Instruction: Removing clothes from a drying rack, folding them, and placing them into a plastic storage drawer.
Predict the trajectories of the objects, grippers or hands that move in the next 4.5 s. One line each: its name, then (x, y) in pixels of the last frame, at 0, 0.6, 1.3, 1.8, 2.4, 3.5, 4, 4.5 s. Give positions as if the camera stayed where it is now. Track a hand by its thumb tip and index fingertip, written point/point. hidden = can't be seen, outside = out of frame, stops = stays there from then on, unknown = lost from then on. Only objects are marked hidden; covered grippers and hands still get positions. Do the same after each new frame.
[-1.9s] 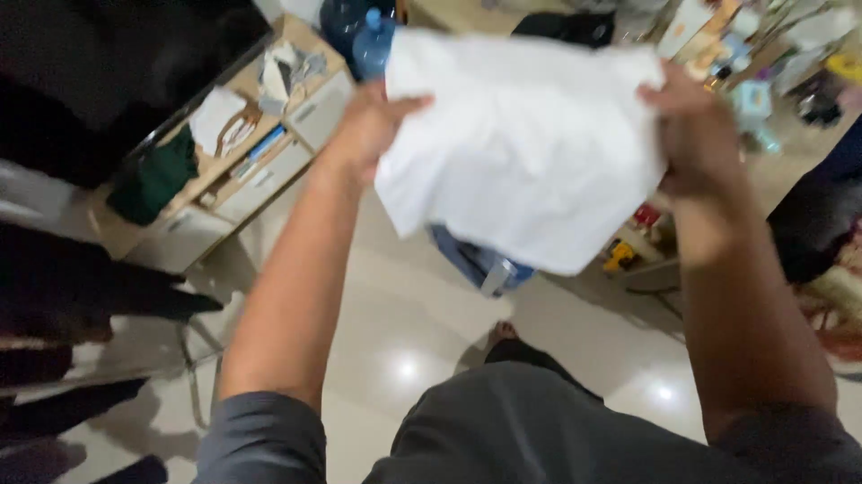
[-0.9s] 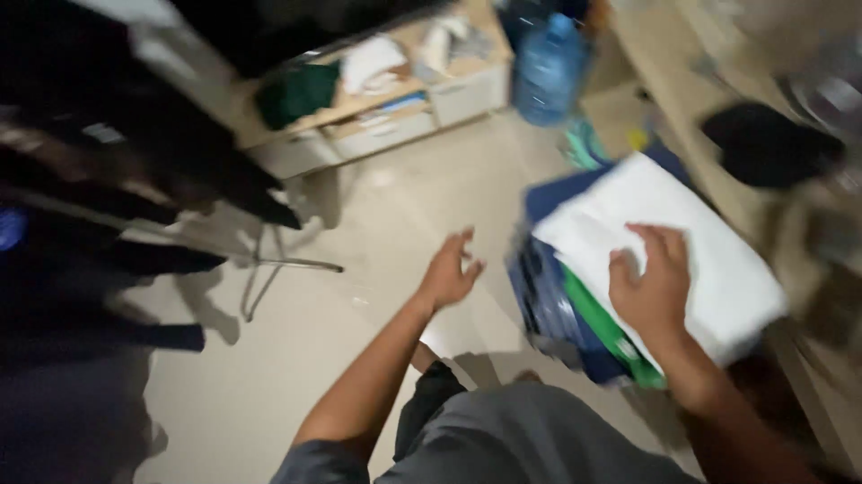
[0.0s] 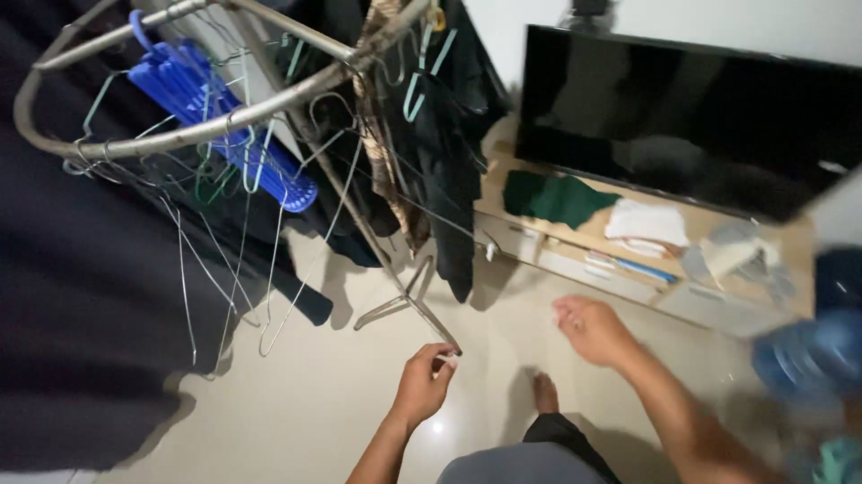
black shorts: (444, 202) (444, 202) (482, 117) (542, 167) (575, 320) (574, 423) (583, 409) (582, 405)
mint green hanger: (424, 74) (424, 74) (463, 16) (541, 138) (553, 276) (556, 384) stops
left hand: (449, 361)/(453, 350) (467, 286)/(461, 283) (475, 271)/(469, 270) (511, 186)/(469, 172) (511, 284)/(493, 280) (523, 389)/(526, 379) (514, 388)/(523, 382) (529, 370)/(530, 378)
right hand: (558, 316)/(552, 307) (454, 17)/outside outside (556, 103)/(560, 105) (610, 277)/(604, 273) (564, 401)/(559, 388) (570, 399)/(563, 384) (573, 391)/(572, 386)

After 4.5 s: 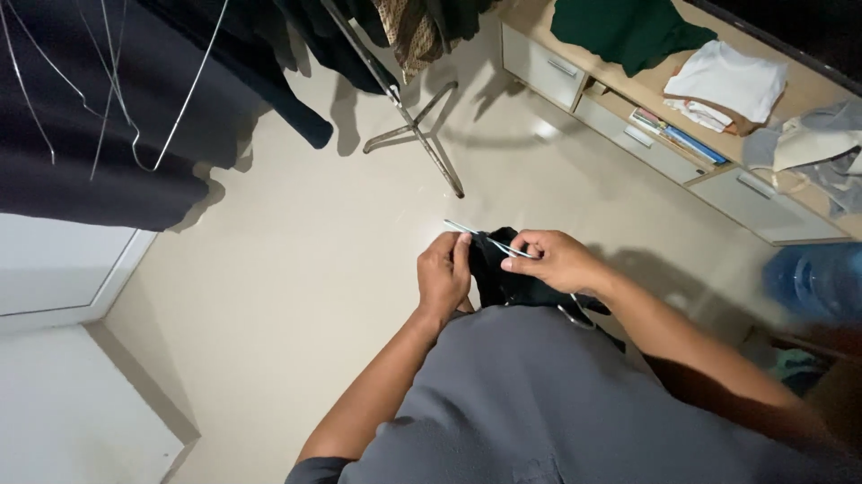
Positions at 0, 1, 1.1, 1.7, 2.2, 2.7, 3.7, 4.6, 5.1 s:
black shorts: (512, 280) (422, 275) (423, 275) (463, 266) (467, 253) (481, 253) (453, 279) (393, 267) (424, 250)
mint green hanger: (509, 249) (409, 210) (409, 207) (387, 215) (387, 221) (393, 237) (399, 164) outside outside
left hand: (469, 237)/(471, 244) (475, 285)/(477, 255) (469, 284)/(471, 253) (440, 233)/(430, 222) (462, 216)/(445, 210) (445, 210)/(433, 213) (418, 269)/(402, 230) (349, 249)/(352, 245) (374, 225)/(367, 232)
right hand: (509, 266)/(513, 260) (389, 215)/(409, 214) (382, 212)/(409, 211) (475, 251)/(479, 254) (473, 228)/(480, 220) (516, 213)/(513, 212) (472, 235)/(462, 221) (556, 17)/(535, 44) outside

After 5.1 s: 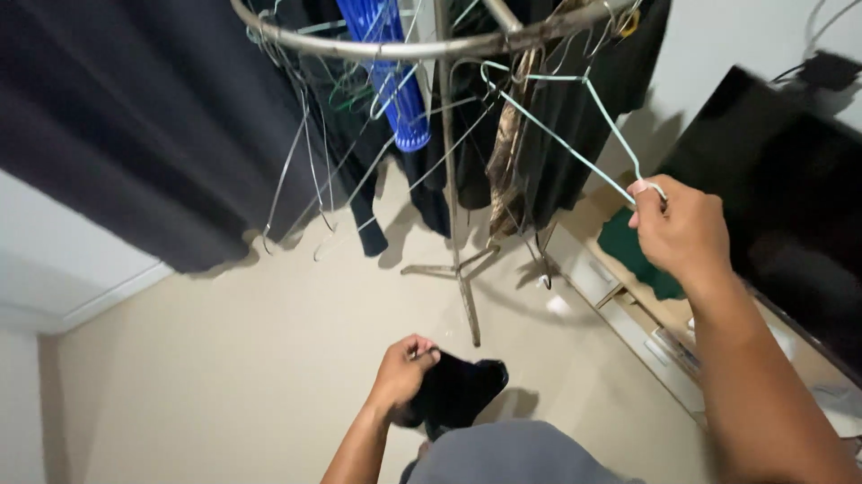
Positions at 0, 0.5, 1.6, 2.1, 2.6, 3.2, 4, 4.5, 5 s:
black shorts: (454, 390) (462, 356) (404, 405) outside outside outside outside outside outside
mint green hanger: (572, 121) (599, 181) hidden hidden hidden hidden hidden hidden hidden
left hand: (436, 354)/(429, 357) (426, 309)/(424, 304) (354, 345)/(365, 346) outside outside outside outside outside (292, 466)/(300, 439)
right hand: (647, 190)/(627, 206) (593, 317)/(587, 315) outside/(476, 478) outside outside outside outside outside outside

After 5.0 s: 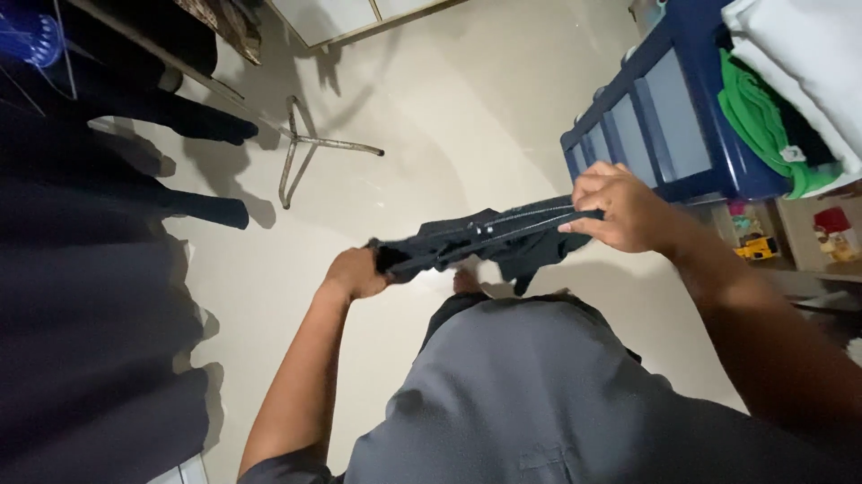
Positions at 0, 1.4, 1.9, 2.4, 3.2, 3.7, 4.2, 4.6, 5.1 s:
black shorts: (485, 245) (577, 219) (538, 140) (495, 225) (510, 230) (543, 219) (596, 239) (571, 223) (553, 248)
left hand: (391, 277)/(375, 273) (458, 219)/(442, 216) (373, 100)/(365, 105) (414, 266)/(413, 270) (518, 244)/(515, 251) (553, 232)/(544, 225) (568, 242)/(565, 207) (578, 219)/(561, 200) (478, 233)/(480, 230)
right hand: (565, 227)/(597, 231) (711, 151)/(732, 138) outside (621, 247)/(628, 256) (530, 255)/(551, 275) (578, 258)/(584, 245) (669, 233)/(672, 213) (644, 221)/(629, 167) (646, 177)/(638, 167)

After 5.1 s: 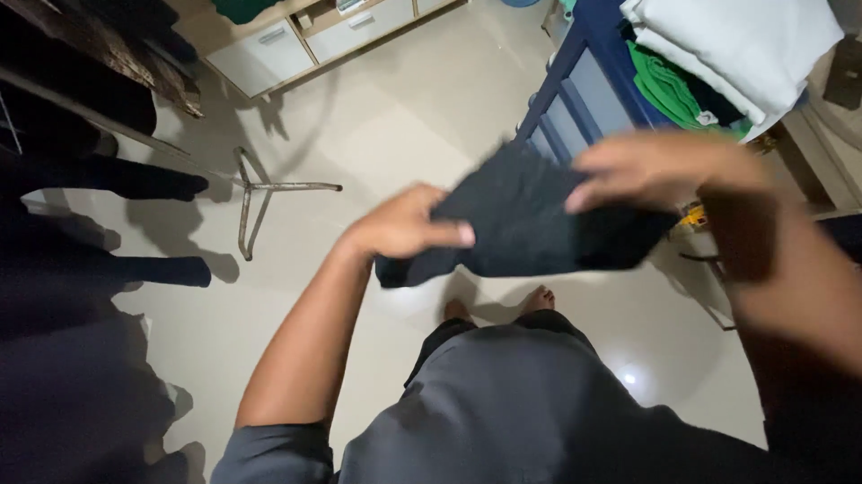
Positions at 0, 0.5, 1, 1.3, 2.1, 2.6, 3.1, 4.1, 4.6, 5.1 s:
black shorts: (525, 222) (478, 312) (486, 226) (491, 250) (589, 298) (613, 256) (621, 174) (735, 36) outside hidden
left hand: (452, 219)/(454, 218) (426, 307)/(429, 308) (419, 257)/(405, 242) (422, 282)/(423, 252) (539, 296)/(515, 288) (550, 250)/(532, 253) (547, 124)/(496, 124) (681, 22)/outside (570, 89)/(551, 59) (364, 227)/(356, 225)
right hand: (593, 142)/(584, 135) (553, 270)/(544, 280) (545, 246)/(568, 215) (557, 264)/(553, 254) (657, 268)/(618, 284) (655, 294)/(651, 233) (682, 195)/(671, 170) (794, 63)/(811, 55) (683, 11)/outside (441, 158)/(422, 151)

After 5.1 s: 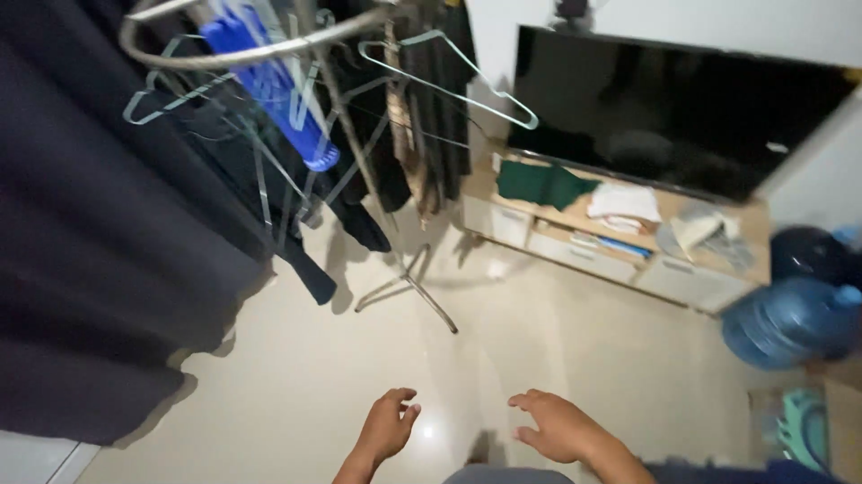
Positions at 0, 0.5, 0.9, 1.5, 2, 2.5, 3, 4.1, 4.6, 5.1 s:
mint green hanger: (447, 74) (447, 74) (447, 74) (447, 74) (438, 52) (423, 71) (433, 53) (437, 78) (413, 108) (391, 69)
silver wire hanger: (353, 155) (353, 155) (353, 155) (362, 164) (317, 163) (320, 149) (325, 154) (299, 119) stops
black wire hanger: (451, 134) (451, 134) (451, 134) (451, 134) (451, 134) (443, 88) (442, 83) hidden (415, 147) (396, 143)
left hand: (418, 404)/(417, 393) (404, 276)/(405, 262) (341, 135)/(313, 107) (344, 140)/(344, 152) (325, 132)/(334, 131) (324, 131)/(334, 127) (336, 139)/(316, 132) (346, 159)/(315, 134) (434, 160)/(436, 158) (382, 117)/(393, 122)
right hand: (519, 428)/(512, 403) (542, 176)/(549, 145) (478, 136)/(481, 82) (470, 110)/(491, 122) (473, 101)/(488, 112) (464, 119)/(473, 136) (477, 114)/(482, 134) (474, 153)/(491, 175) (457, 181)/(467, 197) (426, 134)/(438, 156)

